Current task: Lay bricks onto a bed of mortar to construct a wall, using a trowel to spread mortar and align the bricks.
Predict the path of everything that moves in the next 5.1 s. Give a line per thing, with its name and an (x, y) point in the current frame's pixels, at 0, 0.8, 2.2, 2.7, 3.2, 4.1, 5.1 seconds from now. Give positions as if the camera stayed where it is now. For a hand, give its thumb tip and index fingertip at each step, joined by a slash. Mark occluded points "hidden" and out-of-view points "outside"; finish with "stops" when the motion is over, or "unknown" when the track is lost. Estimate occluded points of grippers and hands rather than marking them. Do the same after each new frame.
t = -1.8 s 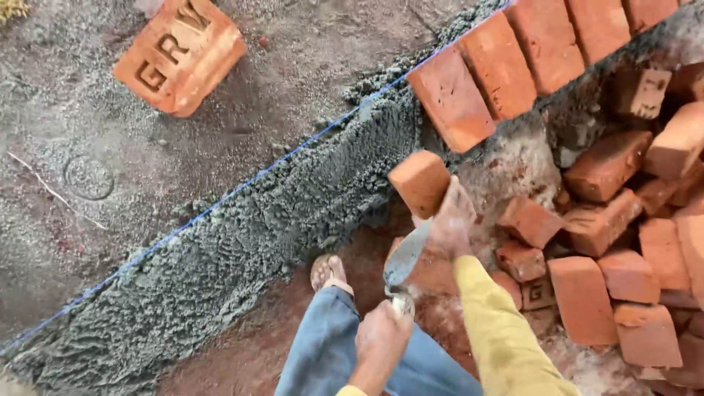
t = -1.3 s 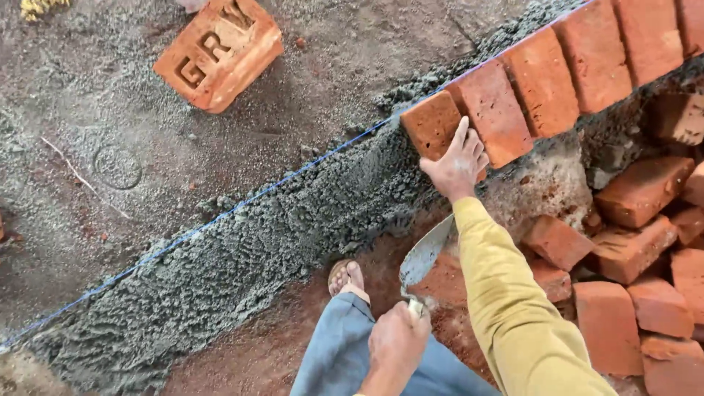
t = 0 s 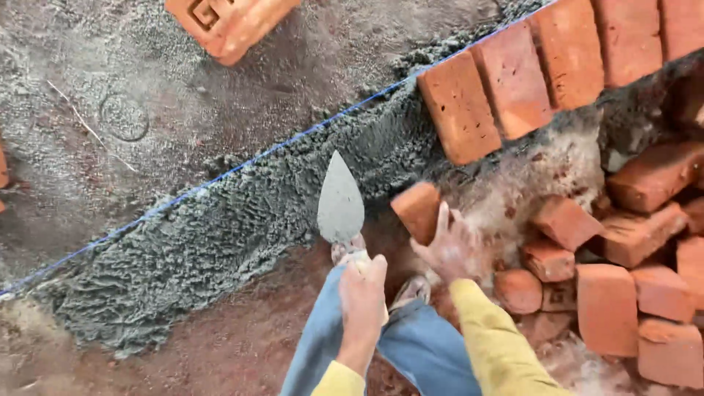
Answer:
steel trowel: (340, 205) (348, 187) (349, 205) (344, 203) (270, 206) (207, 244) (227, 243)
plain red brick: (419, 211) (417, 115) (418, 136) stops
GRV-stamped brick: (225, 15) (225, 15) (225, 15) (225, 15) outside (333, 153) (347, 145)
left hand: (381, 261)/(378, 270) (379, 251)/(375, 259) (381, 263)/(375, 275) (377, 256)/(375, 265) (324, 238)/(329, 243) (250, 302)/(254, 307) (258, 290)/(258, 304)
right hand: (414, 243)/(444, 204) (393, 149)/(431, 106) (451, 126)/(493, 102) (410, 114)/(452, 75) (286, 12)/outside (343, 182)/(387, 158) (340, 164)/(384, 137)

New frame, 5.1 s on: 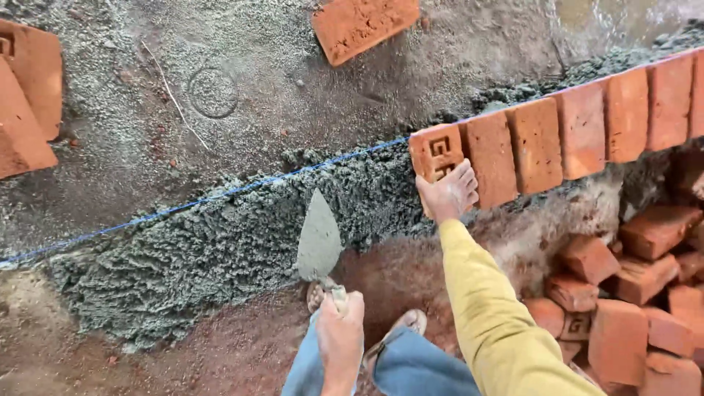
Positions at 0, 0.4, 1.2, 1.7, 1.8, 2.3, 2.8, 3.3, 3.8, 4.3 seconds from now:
steel trowel: (319, 242) (321, 241) (242, 201) (282, 229) (302, 231) (320, 245) (304, 249) (272, 346) outside outside
GRV-stamped brick: (439, 161) (444, 163) (461, 181) stops
rough red brick: (364, 24) (364, 24) (362, 37) (403, 150) (414, 194) (410, 184) (406, 180) (412, 202) stops
left hand: (355, 296)/(352, 311) (357, 292)/(353, 304) (298, 245)/(298, 253) (338, 267)/(341, 276) (352, 271)/(354, 281) (369, 294)/(368, 309) (355, 297)/(353, 317) (324, 394)/(313, 390) outside outside
right hand: (419, 178)/(471, 159) (421, 186)/(475, 168) (328, 55)/(362, 19) (377, 183)/(433, 129) (389, 225)/(441, 182) (394, 210)/(416, 177) (387, 204)/(409, 170) (376, 335)/(380, 303) outside outside

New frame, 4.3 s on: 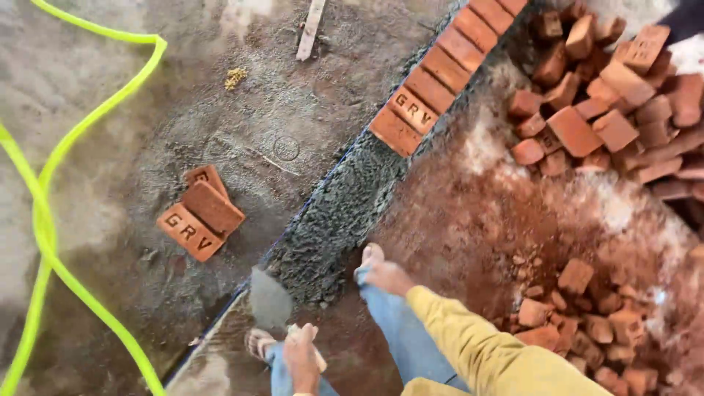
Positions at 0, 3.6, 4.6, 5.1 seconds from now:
steel trowel: (271, 303) hidden (239, 261) (244, 263)
GRV-stamped brick: (189, 232) (416, 132) (409, 146) (409, 146)
plain dark red brick: (213, 208) (213, 208) (386, 187) (389, 162)
right hand: (368, 278)/(369, 270) (392, 151)/(402, 130) (363, 193)/(384, 169) (382, 173)/(395, 145)

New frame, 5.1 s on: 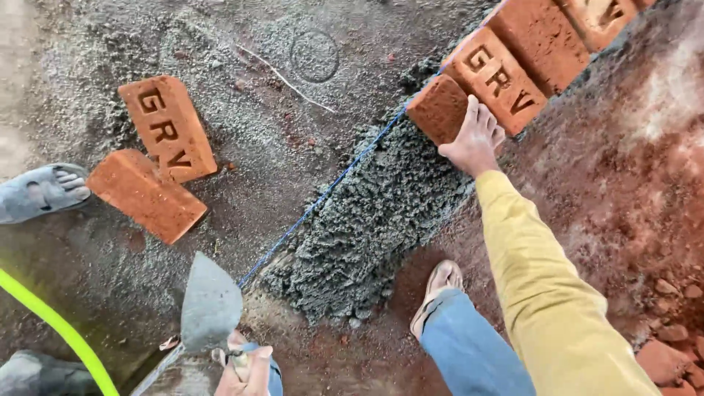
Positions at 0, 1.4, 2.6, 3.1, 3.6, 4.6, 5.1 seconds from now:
steel trowel: (210, 308) (181, 360) (155, 351) (225, 296) (226, 281) (225, 270) (231, 271)
plain dark red brick: (444, 112) (456, 121) stops
plain orange brick: (146, 196) (131, 209) (315, 289) (417, 211) (412, 151) (412, 141) (411, 142)
left hand: (261, 357)/(257, 353) (230, 392)/(235, 392) (225, 363)/(233, 368) (275, 335)/(275, 346) (279, 322)/(283, 321) (276, 314)/(281, 312) (284, 315)/(288, 324)
right hand: (442, 149)/(474, 95) (155, 236)/(155, 190) (324, 311)/(338, 267) (421, 241)/(440, 190) (408, 180)/(432, 131) (406, 175)/(430, 124) (403, 175)/(429, 124)

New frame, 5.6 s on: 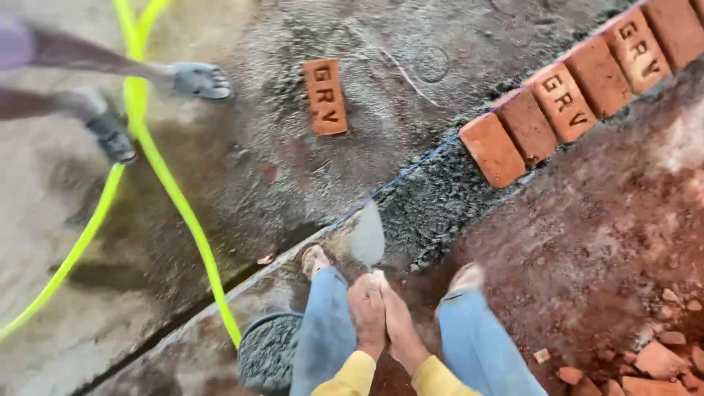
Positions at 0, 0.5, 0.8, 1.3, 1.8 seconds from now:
steel trowel: (367, 238) (353, 247) (318, 258) (328, 299) (393, 308)
round mortar pan: (272, 352) (282, 350) (296, 331) (310, 343) (365, 365)
left hand: (373, 277)/(375, 283) (308, 371)/(309, 366) (287, 389)/(294, 384) (284, 389)/(290, 384) (308, 367)/(313, 372)
right hand: (384, 275)/(372, 274) (359, 289)/(366, 290) (334, 289)/(331, 284) (343, 325)/(347, 321) (393, 354)/(392, 351)

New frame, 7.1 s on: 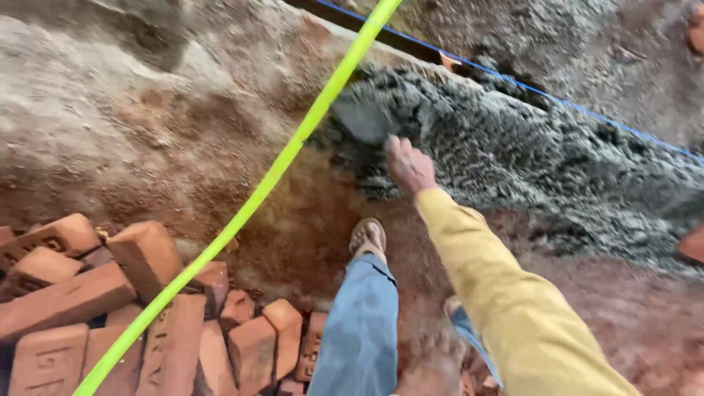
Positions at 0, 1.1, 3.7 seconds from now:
steel trowel: (365, 121) (657, 254) (571, 251)
right hand: (390, 163)/(396, 160) (628, 275)/(619, 279) (545, 272)/(545, 275)

